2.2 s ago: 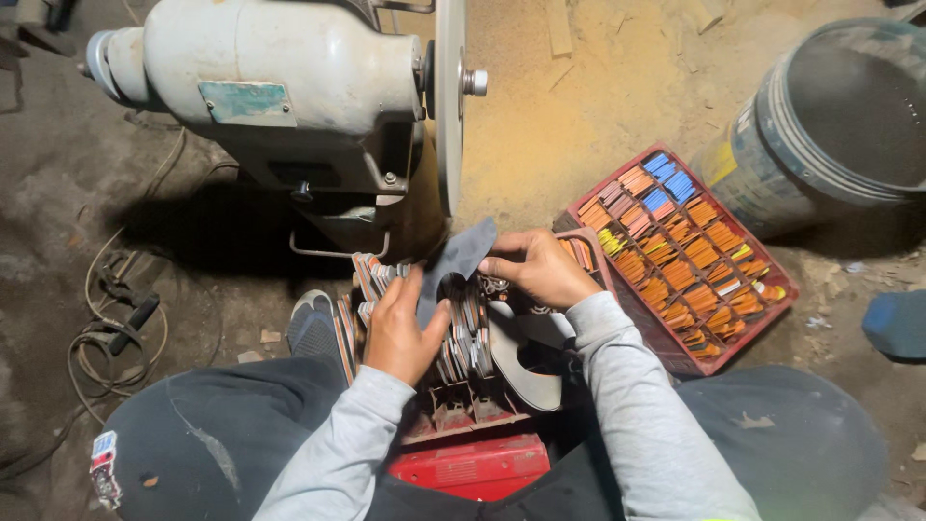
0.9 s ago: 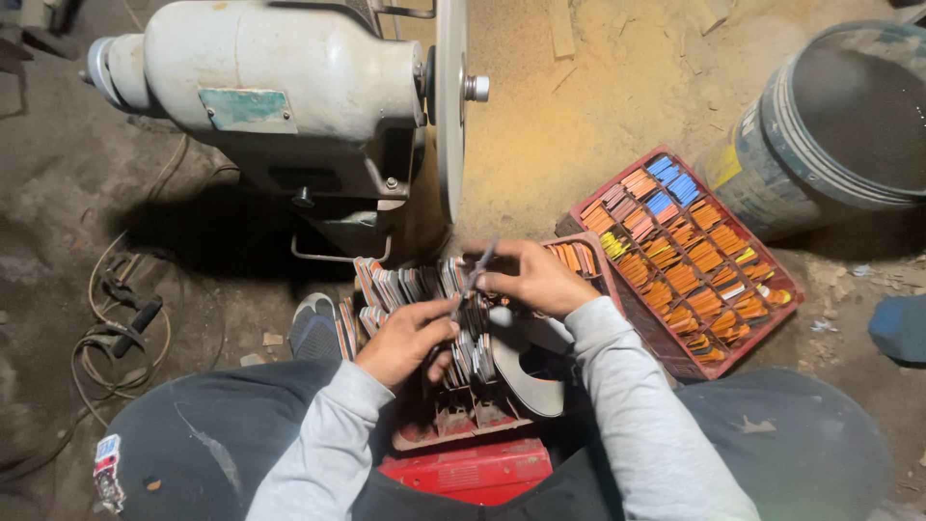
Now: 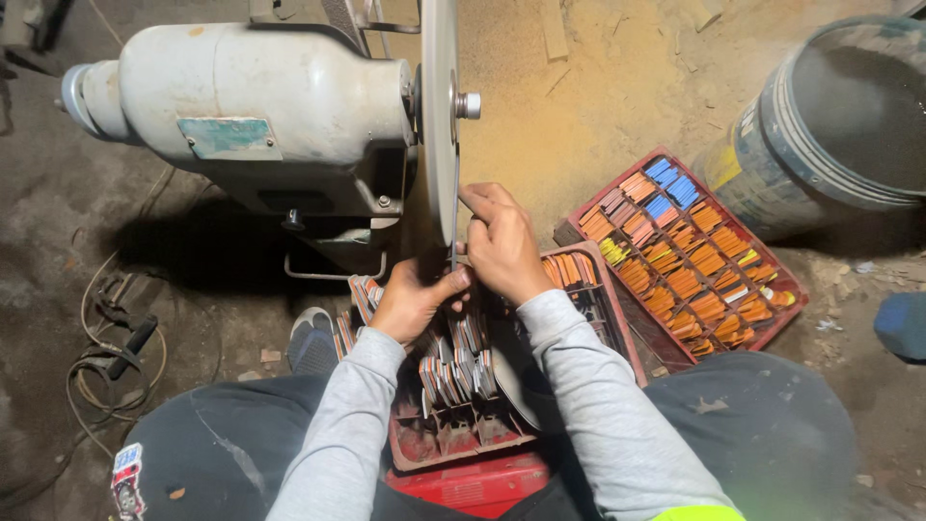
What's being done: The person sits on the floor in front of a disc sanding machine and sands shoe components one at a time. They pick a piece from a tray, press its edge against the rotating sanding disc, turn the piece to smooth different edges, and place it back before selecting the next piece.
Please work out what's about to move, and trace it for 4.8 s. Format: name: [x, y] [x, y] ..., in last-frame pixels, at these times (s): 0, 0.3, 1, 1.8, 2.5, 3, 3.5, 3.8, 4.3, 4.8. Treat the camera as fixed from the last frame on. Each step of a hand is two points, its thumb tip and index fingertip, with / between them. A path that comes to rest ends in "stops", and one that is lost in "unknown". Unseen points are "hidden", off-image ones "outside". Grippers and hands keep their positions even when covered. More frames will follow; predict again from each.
dark gray curved shoe piece: [454, 232] [453, 242] [468, 289] [452, 237] [467, 259] [457, 220] [441, 295] [450, 291] [456, 243] [452, 252]
left hand: [468, 275]/[466, 255] [464, 299]/[463, 276] [456, 354]/[444, 315] [459, 293]/[461, 287] [470, 328]/[450, 290] [461, 267]/[458, 257] [429, 365]/[412, 324] [403, 343]/[400, 298] [466, 315]/[461, 284] [464, 319]/[464, 285]
right hand: [482, 220]/[461, 191] [480, 241]/[460, 213] [498, 281]/[479, 276] [471, 237]/[457, 204] [492, 262]/[470, 241] [473, 224]/[459, 179] [474, 317]/[448, 283] [476, 332]/[460, 294] [480, 255]/[462, 218] [474, 255]/[458, 217]

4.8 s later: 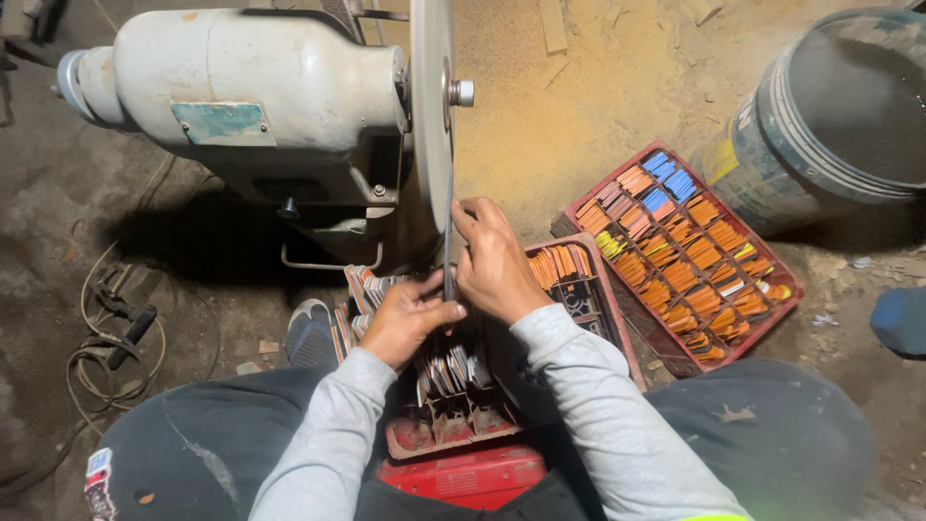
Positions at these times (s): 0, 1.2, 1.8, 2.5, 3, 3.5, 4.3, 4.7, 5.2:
dark gray curved shoe piece: [449, 243] [463, 321] [451, 229] [446, 275] [452, 220] [453, 257] [454, 222] [447, 275] [457, 241]
left hand: [460, 310]/[460, 276] [473, 351]/[453, 285] [467, 279]/[462, 257] [467, 338]/[430, 291] [465, 270]/[466, 246] [469, 313]/[465, 280] [466, 269]/[466, 256] [464, 321]/[456, 288] [470, 297]/[462, 272]
right hand: [470, 246]/[454, 208] [491, 298]/[488, 276] [487, 223]/[462, 196] [485, 275]/[463, 276] [479, 213]/[459, 190] [483, 250]/[459, 232] [477, 210]/[457, 187] [475, 262]/[461, 248] [478, 229]/[470, 215]

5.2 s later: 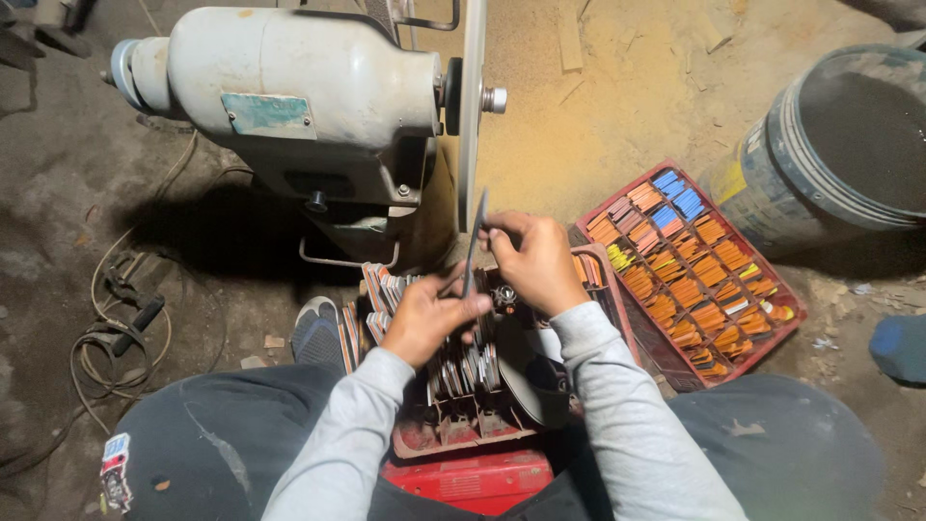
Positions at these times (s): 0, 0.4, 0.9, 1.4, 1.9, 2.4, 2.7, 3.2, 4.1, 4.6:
dark gray curved shoe piece: [475, 243] [468, 238] [470, 236] [462, 286] [503, 346] [581, 329] [572, 342] [616, 352] stops
white curved shoe piece: [511, 372] [511, 372] [511, 372] [511, 372] [511, 372] [511, 372] [511, 372] [512, 348] [520, 303] [519, 311]
left hand: [485, 299]/[476, 274] [483, 300]/[475, 276] [483, 289]/[485, 265] [441, 331]/[425, 276] [476, 345]/[477, 280] [475, 340]/[467, 302] [477, 350]/[472, 311] [481, 349]/[476, 310] [498, 330]/[494, 296] [499, 342]/[521, 341]
right hand: [496, 233]/[488, 219] [499, 238]/[482, 224] [497, 226]/[479, 213] [515, 284]/[499, 281] [542, 313]/[529, 299] [619, 324]/[616, 317] [607, 332]/[605, 318] [528, 393]/[533, 365] [555, 311]/[555, 301] [546, 285]/[538, 276]

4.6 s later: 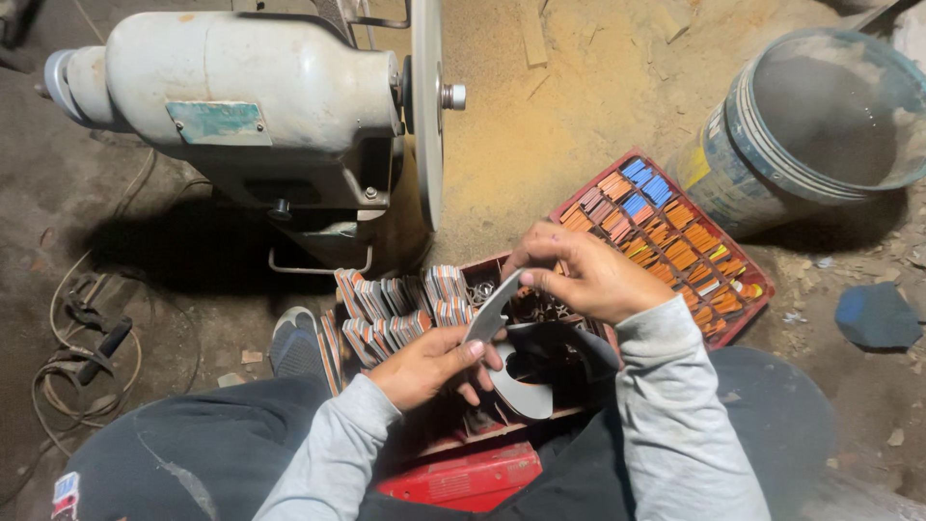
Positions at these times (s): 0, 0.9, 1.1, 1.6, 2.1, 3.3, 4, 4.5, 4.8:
white curved shoe piece: [492, 310] [441, 204] [441, 214] [456, 267] [442, 236] [440, 231] [451, 222] [442, 220] [439, 244]
left hand: [478, 342]/[501, 338] [452, 262]/[452, 267] [452, 279]/[453, 272] [448, 324]/[424, 286] [451, 310]/[449, 290] [449, 301]/[453, 291] [456, 288]/[454, 272] [447, 279]/[446, 278] [447, 309]/[455, 302]
right hand: [521, 281]/[512, 273] [464, 223]/[447, 184] [463, 234]/[445, 199] [485, 266]/[460, 249] [463, 240]/[443, 202] [462, 246]/[443, 197] [476, 234]/[453, 192] [460, 236]/[445, 193] [459, 257]/[441, 212]

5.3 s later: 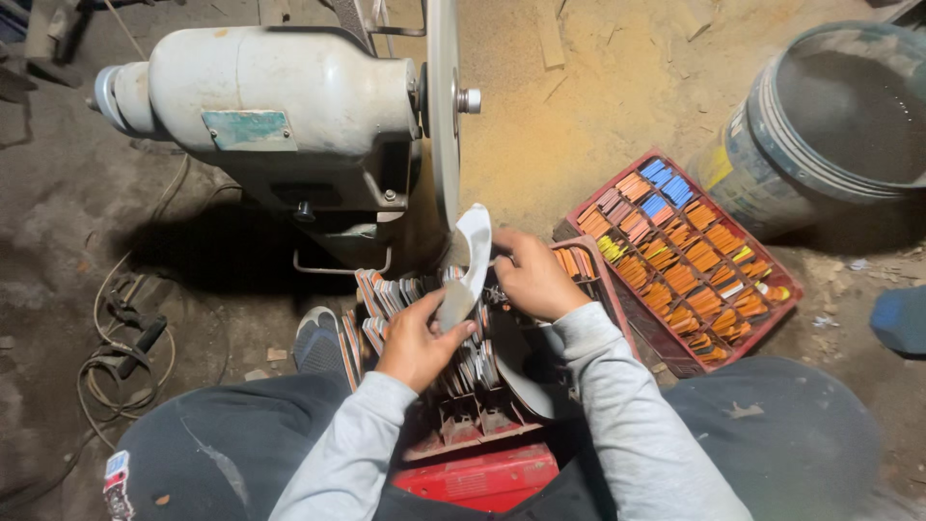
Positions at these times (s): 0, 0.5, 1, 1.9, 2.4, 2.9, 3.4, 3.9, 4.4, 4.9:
white curved shoe piece: [475, 265] [457, 243] [477, 280] [459, 202] [457, 231] [465, 252] [458, 207] [458, 267] [461, 239] [460, 233]
left hand: [470, 329]/[450, 292] [468, 312]/[472, 297] [506, 350]/[477, 315] [477, 260]/[473, 242] [475, 292]/[474, 273] [486, 311]/[468, 282] [472, 262]/[470, 253] [485, 329]/[476, 297] [483, 295]/[475, 270] [476, 292]/[475, 276]
right hand: [499, 262]/[476, 238] [478, 249]/[459, 203] [519, 303]/[508, 262] [492, 215]/[461, 176] [490, 245]/[462, 213] [491, 239]/[476, 232] [483, 213]/[463, 190] [484, 260]/[466, 246] [480, 229]/[470, 222] [474, 234]/[466, 221]

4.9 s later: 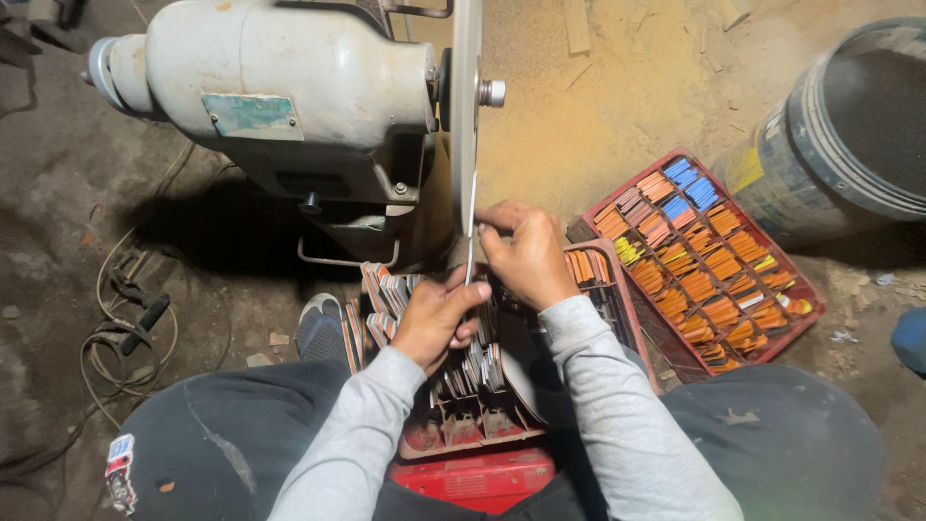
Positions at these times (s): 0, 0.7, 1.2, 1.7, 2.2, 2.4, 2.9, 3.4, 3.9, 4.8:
white curved shoe piece: [472, 229] [474, 198] [472, 280] [494, 287] [528, 243] [504, 239] [472, 201] [467, 257] [481, 256] [480, 202]
left hand: [486, 291]/[485, 274] [492, 261]/[488, 247] [464, 336]/[436, 283] [452, 321]/[455, 267] [524, 321]/[487, 265] [504, 304]/[484, 261] [478, 265]/[482, 253] [477, 328]/[472, 290] [480, 319]/[470, 275] [483, 269]/[479, 264]
right hand: [486, 231]/[479, 216] [499, 206]/[479, 181] [519, 275]/[512, 272] [540, 263]/[522, 259] [530, 271]/[546, 267] [505, 272]/[514, 264] [498, 211]/[477, 173] [501, 263]/[478, 241] [506, 242]/[492, 218] [503, 218]/[480, 163]

